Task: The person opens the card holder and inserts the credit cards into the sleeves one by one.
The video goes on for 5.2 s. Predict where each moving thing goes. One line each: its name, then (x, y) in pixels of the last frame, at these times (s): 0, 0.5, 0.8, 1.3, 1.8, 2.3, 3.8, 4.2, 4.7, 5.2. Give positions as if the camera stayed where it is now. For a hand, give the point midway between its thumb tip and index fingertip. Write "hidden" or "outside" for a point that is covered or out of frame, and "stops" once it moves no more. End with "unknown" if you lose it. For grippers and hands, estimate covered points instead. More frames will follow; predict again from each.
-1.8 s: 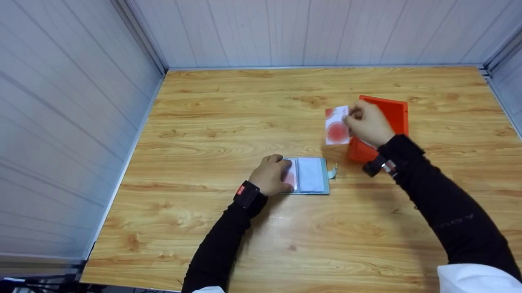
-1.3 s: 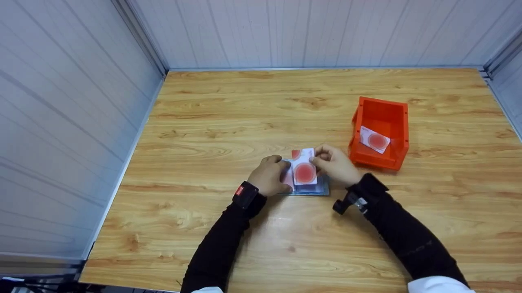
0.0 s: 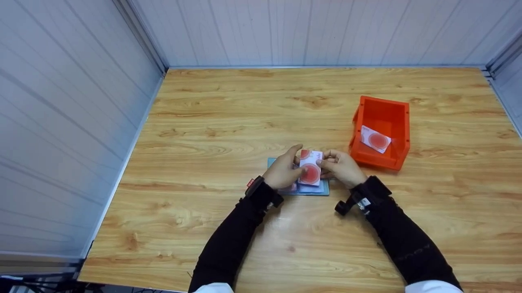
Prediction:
white card with red circles: (310, 168) (298, 161) (288, 165) (288, 168) (289, 168) (293, 172) (307, 175) stops
left hand: (301, 155) (288, 151) (279, 155) (279, 158) (279, 158) (284, 163) (300, 174) stops
right hand: (316, 161) (314, 160) (315, 166) (312, 172) (313, 172) (313, 172) (312, 174) (317, 157) (345, 120) unknown

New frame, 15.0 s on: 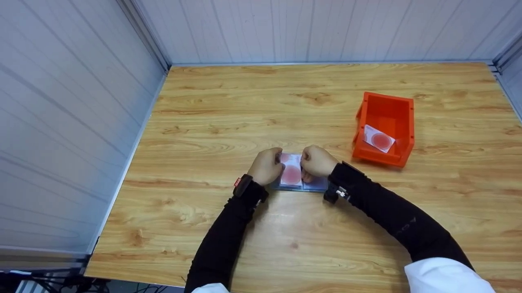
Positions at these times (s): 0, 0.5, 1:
left hand: (280, 160) (276, 165) (293, 167)

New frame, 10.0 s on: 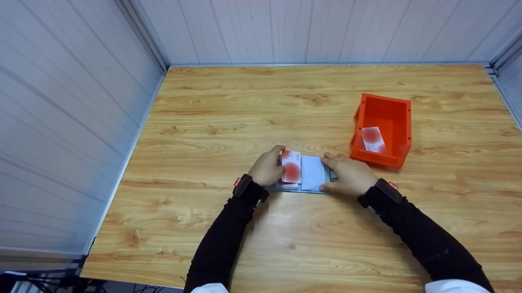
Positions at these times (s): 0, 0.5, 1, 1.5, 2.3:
white card with red circles: (291, 167) (291, 165) (292, 166) (299, 172) (310, 172)
left hand: (281, 155) (281, 154) (281, 155) (288, 167) (298, 169)

